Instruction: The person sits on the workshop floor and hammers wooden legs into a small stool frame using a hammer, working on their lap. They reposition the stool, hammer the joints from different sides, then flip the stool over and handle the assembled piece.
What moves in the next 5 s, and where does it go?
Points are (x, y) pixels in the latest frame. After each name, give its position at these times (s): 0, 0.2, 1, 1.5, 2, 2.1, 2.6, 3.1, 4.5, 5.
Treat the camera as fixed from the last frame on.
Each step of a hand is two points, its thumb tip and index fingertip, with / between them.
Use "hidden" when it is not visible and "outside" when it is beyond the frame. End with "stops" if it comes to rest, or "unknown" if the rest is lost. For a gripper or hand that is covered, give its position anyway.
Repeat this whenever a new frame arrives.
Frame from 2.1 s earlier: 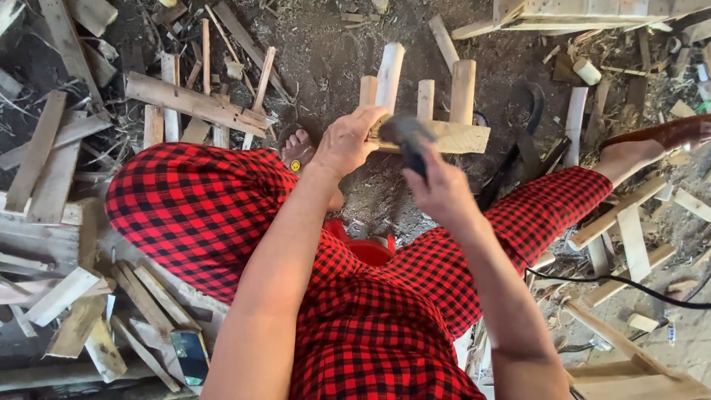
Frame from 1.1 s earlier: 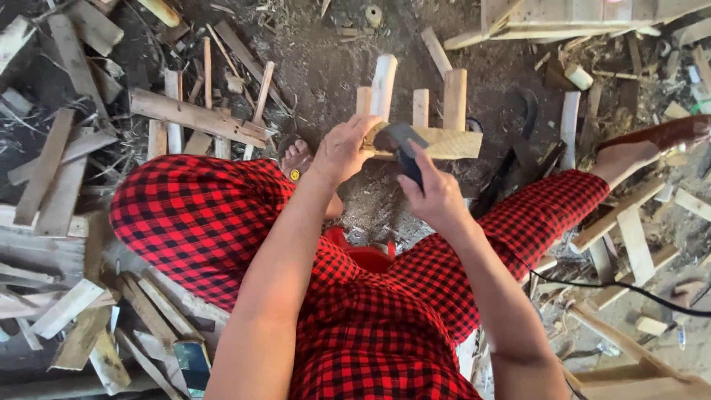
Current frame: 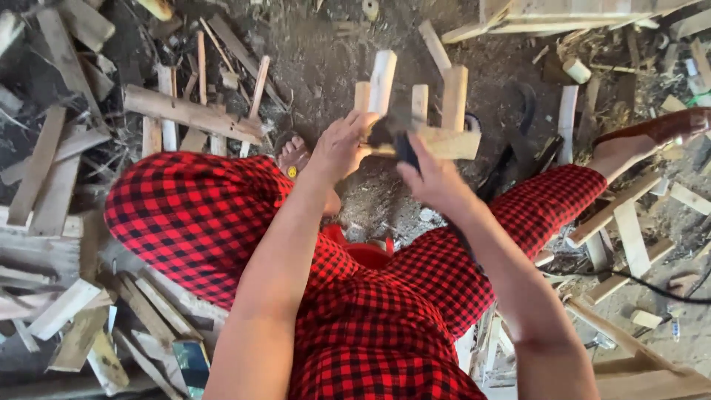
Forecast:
black-handled claw hammer: (422, 181) (429, 163) (423, 174) (437, 180) (423, 202) (423, 202) (430, 187) (438, 173) (450, 179) (430, 201)
left hand: (368, 148)/(376, 120) (366, 150)/(376, 119) (366, 152)/(376, 121) (367, 151)/(380, 118) (364, 122)/(377, 121) stops
right hand: (393, 166)/(401, 134) (401, 158)/(414, 129) (396, 169)/(407, 140) (414, 167)/(429, 133) (404, 185)/(421, 152) (405, 184)/(422, 151) (410, 173)/(428, 142) (414, 160)/(434, 121) (417, 165)/(441, 122) (408, 171)/(419, 141)

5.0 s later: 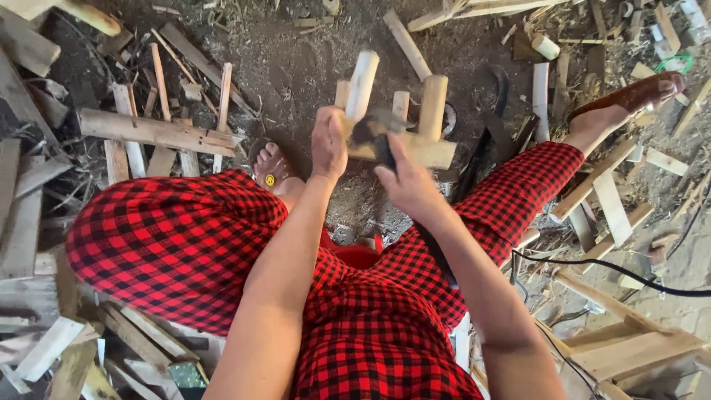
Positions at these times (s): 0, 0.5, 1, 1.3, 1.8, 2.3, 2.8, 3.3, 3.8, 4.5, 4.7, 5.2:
black-handled claw hammer: (405, 194) (400, 193) (414, 205) (428, 249) (439, 273) (427, 277) (398, 185) (387, 219) (369, 226) (371, 223) (379, 223) (447, 230)
small four-legged wooden stool: (400, 138) (396, 139) (392, 142) (395, 141) (399, 143) (400, 144) (392, 136) (386, 144) (389, 145) (387, 147) stops
left hand: (331, 121)/(346, 122) (330, 119)/(344, 121) (330, 118)/(344, 120) (341, 126)/(344, 111) (343, 151)/(350, 120) (332, 125)/(324, 96) (332, 119)/(351, 113) (337, 120)/(349, 122) (332, 121)/(345, 122) (331, 122)/(344, 119) (332, 123)/(343, 120) (331, 128)/(340, 123)
right hand: (380, 167)/(388, 135) (374, 174)/(379, 138) (381, 183)/(390, 146) (407, 227)/(411, 196) (422, 252)/(424, 220) (408, 247)/(408, 221) (375, 137)/(378, 115) (355, 175)/(377, 141) (345, 199)/(363, 162) (340, 199)/(360, 158) (357, 185)/(378, 143) (447, 189)/(446, 142)

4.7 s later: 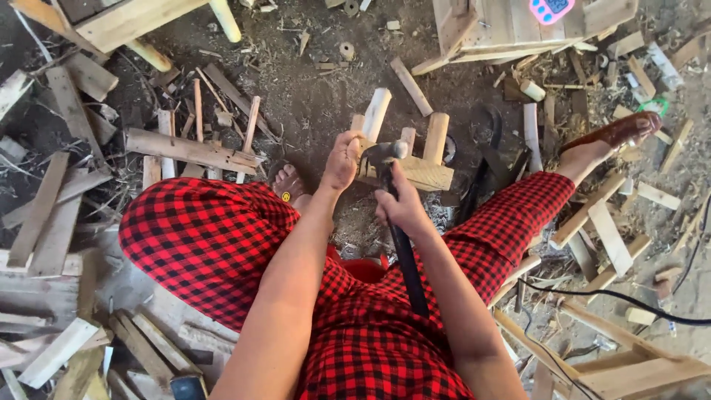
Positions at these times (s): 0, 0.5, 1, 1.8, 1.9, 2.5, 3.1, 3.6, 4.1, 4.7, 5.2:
black-handled claw hammer: (399, 222) (460, 216) (455, 254) (466, 270) (446, 284) (425, 228) (425, 228) (411, 246) (399, 252) stops
small four-legged wooden stool: (401, 162) (400, 164) (406, 160) (422, 159) (422, 159) (422, 159) (410, 165) (421, 163) (420, 162) (406, 162) (423, 164)
left hand: (356, 141)/(365, 138) (355, 143)/(363, 141) (396, 176)/(407, 156) (399, 184)/(408, 188) (394, 178)/(402, 183) (358, 152)/(357, 149) (353, 149)/(353, 147) (402, 169)/(409, 159) (388, 154)/(389, 147) (363, 140)/(362, 127) (378, 157)/(381, 144)
right hand: (379, 189)/(396, 154) (458, 181)/(456, 144) (449, 218)/(444, 185) (460, 227)/(454, 224) (424, 251)/(433, 222) (460, 198)/(471, 180) (434, 198)/(451, 176) (400, 257)/(401, 237) (414, 185)/(417, 159) (415, 187)/(418, 156) (491, 164)/(505, 138)

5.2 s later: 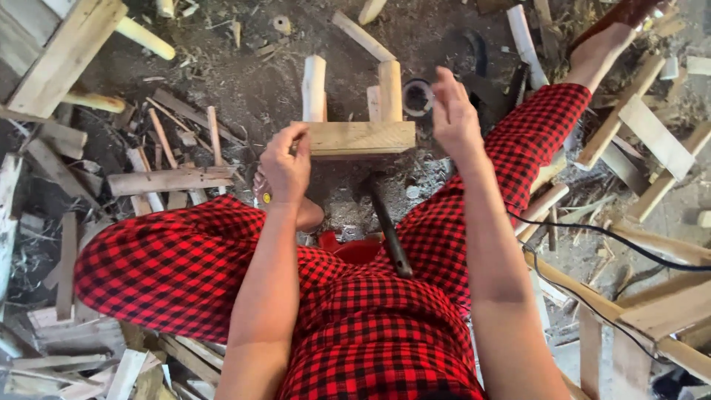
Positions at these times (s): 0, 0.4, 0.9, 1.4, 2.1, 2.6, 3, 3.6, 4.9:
black-handled claw hammer: (384, 220) (384, 220) (384, 220) (384, 220) (384, 220) (384, 220) (384, 220) (384, 220) (417, 200)
left hand: (309, 140)/(304, 127) (313, 132)/(311, 125) (360, 155)/(350, 145) (350, 162)/(347, 147) (350, 142)/(344, 140) (356, 141)/(351, 143) stops
right hand: (438, 104)/(439, 71) (413, 152)/(416, 120) (389, 150)/(387, 128) (357, 153)/(349, 153) (370, 149)/(365, 125) (373, 149)/(367, 128) (375, 154)/(376, 135) (380, 157)/(376, 139) (403, 199)/(412, 168)

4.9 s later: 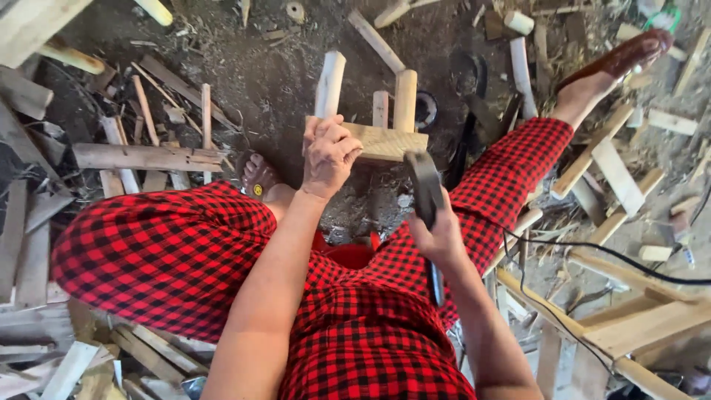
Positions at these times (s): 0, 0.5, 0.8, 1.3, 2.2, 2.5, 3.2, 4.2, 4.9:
black-handled claw hammer: (430, 220) (402, 206) (403, 204) (404, 203) (400, 194) (412, 192) (415, 190) (412, 205) (408, 203)
left hand: (366, 147)/(357, 148) (363, 144)/(355, 147) (363, 145)/(354, 146) (363, 147)/(355, 146) (356, 151)/(355, 120) stops
right hand: (409, 214)/(421, 184) (372, 187)/(385, 154) (374, 187)/(388, 156) (381, 185)/(396, 150) (377, 186)/(392, 153) (385, 180)/(399, 133) (379, 163)/(385, 133) (384, 182)/(398, 146) (384, 185)/(393, 149)

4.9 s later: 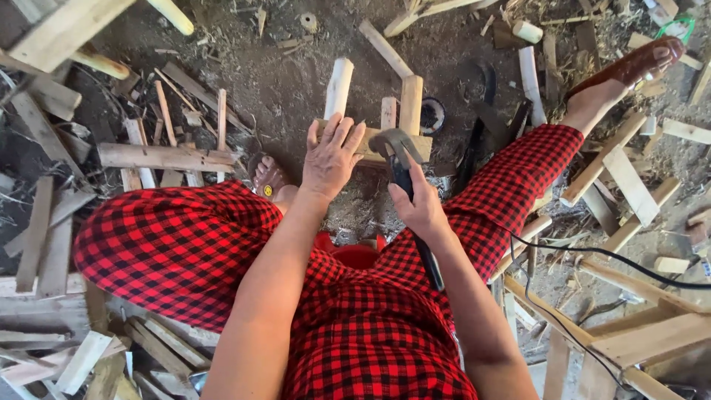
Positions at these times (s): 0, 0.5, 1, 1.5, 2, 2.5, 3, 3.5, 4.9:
right hand: (390, 187)/(400, 153) (387, 189)/(398, 151) (389, 185)/(403, 147) (378, 181)/(385, 145) (386, 185)/(394, 156) (384, 185)/(393, 147) (393, 186)/(406, 153) (393, 187)/(408, 156) (394, 180)/(400, 146)

